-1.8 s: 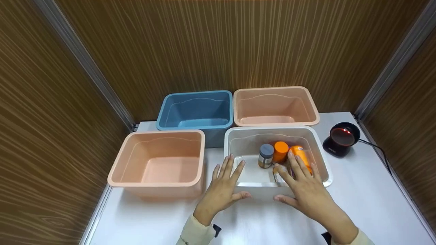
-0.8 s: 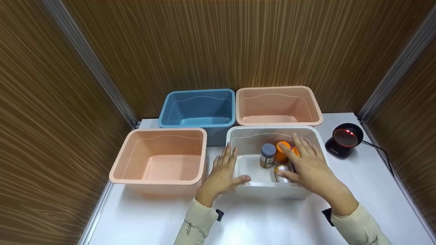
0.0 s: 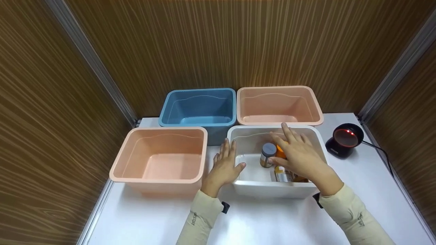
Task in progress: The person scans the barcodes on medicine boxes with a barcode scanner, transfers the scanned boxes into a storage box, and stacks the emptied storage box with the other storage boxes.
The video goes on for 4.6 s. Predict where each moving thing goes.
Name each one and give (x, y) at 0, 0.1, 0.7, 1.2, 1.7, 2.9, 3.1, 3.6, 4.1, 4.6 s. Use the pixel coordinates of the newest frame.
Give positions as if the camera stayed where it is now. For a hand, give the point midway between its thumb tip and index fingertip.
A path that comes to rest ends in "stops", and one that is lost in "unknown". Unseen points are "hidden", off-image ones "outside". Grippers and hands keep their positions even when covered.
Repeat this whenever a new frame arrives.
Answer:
gray-capped medicine bottle: (268, 155) (268, 155) (268, 155) (268, 155) (268, 155) (268, 155) (268, 155) (268, 156) (268, 157) (263, 147)
right hand: (273, 146) (273, 144) (270, 139) (265, 134) (262, 135) (264, 143) (264, 143) (264, 148) (265, 147) (262, 135)

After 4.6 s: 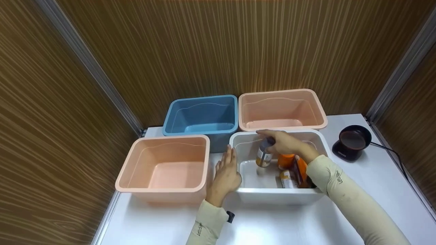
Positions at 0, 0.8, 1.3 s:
gray-capped medicine bottle: (265, 153) (269, 139) (279, 134)
right hand: (264, 141) (269, 127) (281, 122)

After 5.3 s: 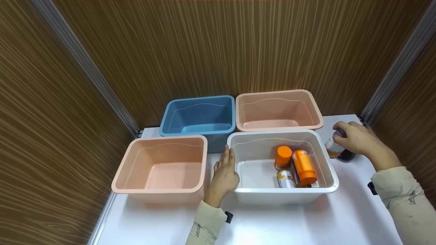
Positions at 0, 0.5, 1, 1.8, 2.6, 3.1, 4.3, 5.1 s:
gray-capped medicine bottle: (336, 144) (333, 142) (331, 142) (333, 142) (335, 149) (334, 147) (345, 153) (319, 115)
right hand: (337, 131) (334, 131) (331, 134) (335, 135) (334, 139) (336, 138) (345, 146) (319, 103)

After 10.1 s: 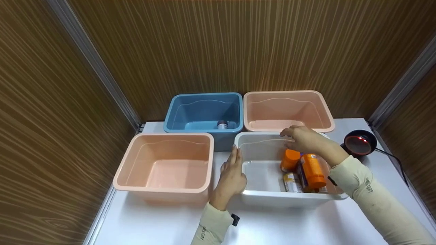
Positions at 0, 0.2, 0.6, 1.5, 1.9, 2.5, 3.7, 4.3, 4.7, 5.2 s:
orange medicine bottle: (290, 160) (290, 160) (289, 162) (282, 156) (285, 149) (296, 142) (353, 137) (360, 147) stops
right hand: (286, 141) (286, 149) (287, 156) (283, 148) (285, 143) (298, 135) (354, 127) (364, 142) stops

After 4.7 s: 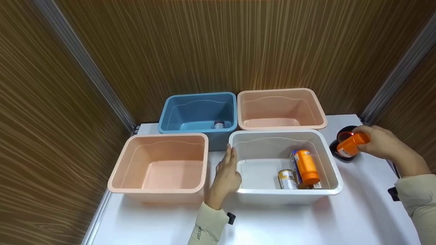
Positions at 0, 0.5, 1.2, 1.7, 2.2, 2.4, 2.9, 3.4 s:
orange medicine bottle: (353, 144) (351, 145) (356, 143) (357, 141) (350, 128) (344, 126) (329, 120) hidden
right hand: (357, 139) (356, 137) (361, 136) (363, 133) (356, 122) (351, 120) (338, 112) unknown

